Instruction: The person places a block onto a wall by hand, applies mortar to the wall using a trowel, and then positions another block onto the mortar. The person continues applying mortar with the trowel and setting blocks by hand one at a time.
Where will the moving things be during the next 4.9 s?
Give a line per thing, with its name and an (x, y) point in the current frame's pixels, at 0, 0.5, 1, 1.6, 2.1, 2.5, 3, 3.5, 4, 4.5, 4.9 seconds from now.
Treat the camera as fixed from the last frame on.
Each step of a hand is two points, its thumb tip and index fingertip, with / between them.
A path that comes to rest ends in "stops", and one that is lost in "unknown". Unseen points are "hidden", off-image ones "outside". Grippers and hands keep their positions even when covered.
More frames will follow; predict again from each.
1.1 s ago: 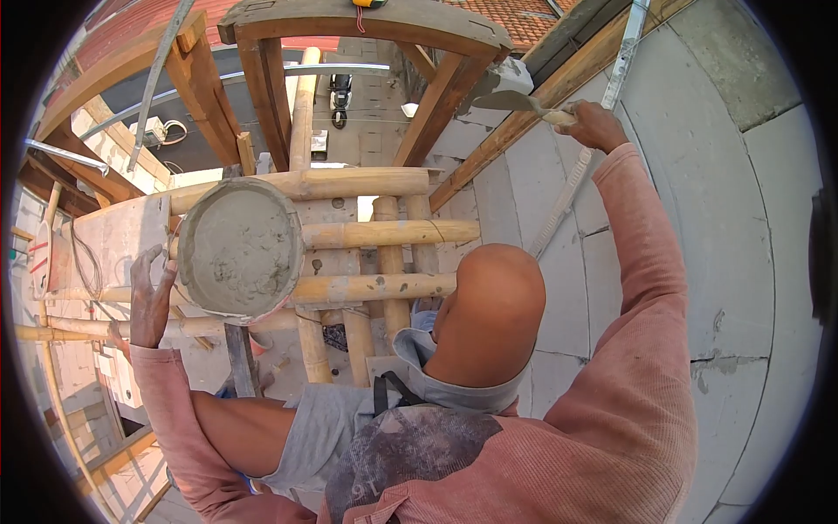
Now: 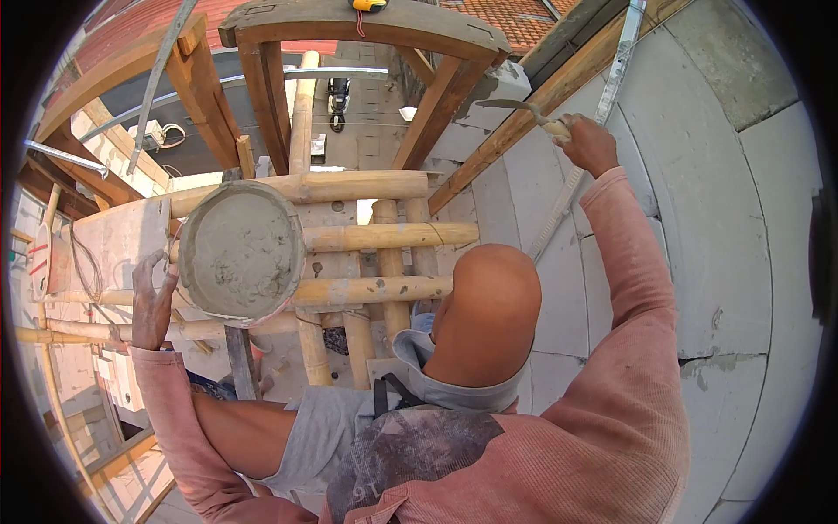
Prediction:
mortar-covered steel trowel with wooden handle: (524, 107) (539, 85) (451, 128) (293, 228) (340, 207) (492, 168) (485, 156) (499, 109) (497, 137) (494, 120) (509, 105)
left hand: (171, 271)/(159, 255) (172, 269)/(160, 253) (171, 280)/(157, 262) (169, 275)/(152, 261) (172, 270)/(157, 255) (165, 274)/(154, 263) (164, 271)/(151, 261) (162, 271)/(152, 262) stops
right hand: (559, 139)/(564, 124) (575, 123)/(581, 108) (507, 177)/(510, 169) (354, 191)/(323, 175) (380, 238)/(374, 207) (511, 217)/(519, 196) (492, 185)/(502, 178) (524, 110)/(529, 109) (519, 144)/(515, 134) (522, 139)/(523, 130) (542, 129)/(543, 115)

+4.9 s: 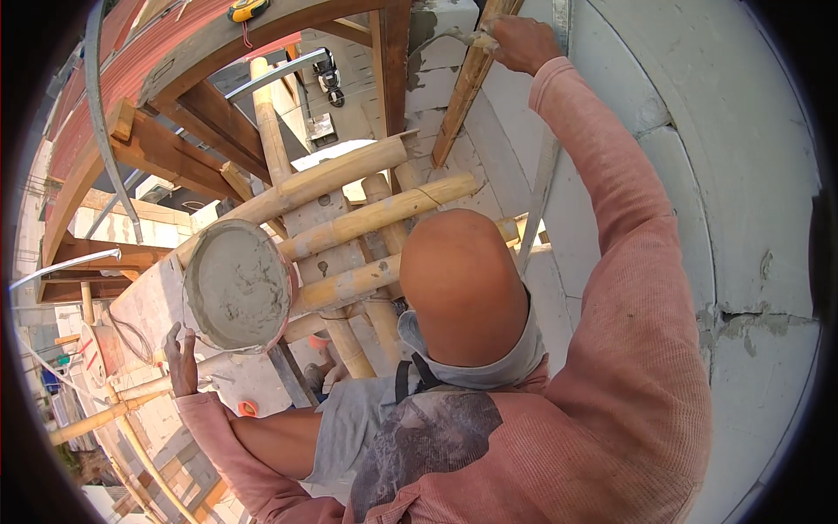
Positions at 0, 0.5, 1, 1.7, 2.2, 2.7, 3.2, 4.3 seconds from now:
mortar-covered steel trowel with wooden handle: (449, 35) (462, 85) (450, 54) (472, 4) (445, 70) (473, 7) (333, 172) (323, 268)
left hand: (186, 332)/(178, 324) (189, 333)/(180, 327) (188, 333)/(179, 328) (188, 327)/(177, 320) (186, 335)/(176, 329) (188, 329)/(178, 323) (189, 335)/(174, 328) (145, 323)/(134, 320)
right hand: (498, 49)/(495, 33) (488, 118)/(496, 108) (475, 64)/(480, 53) (513, 24)/(528, 16) (479, 96)/(481, 79) (521, 42)/(529, 21) (404, 167)/(404, 169) (381, 262)/(346, 244)

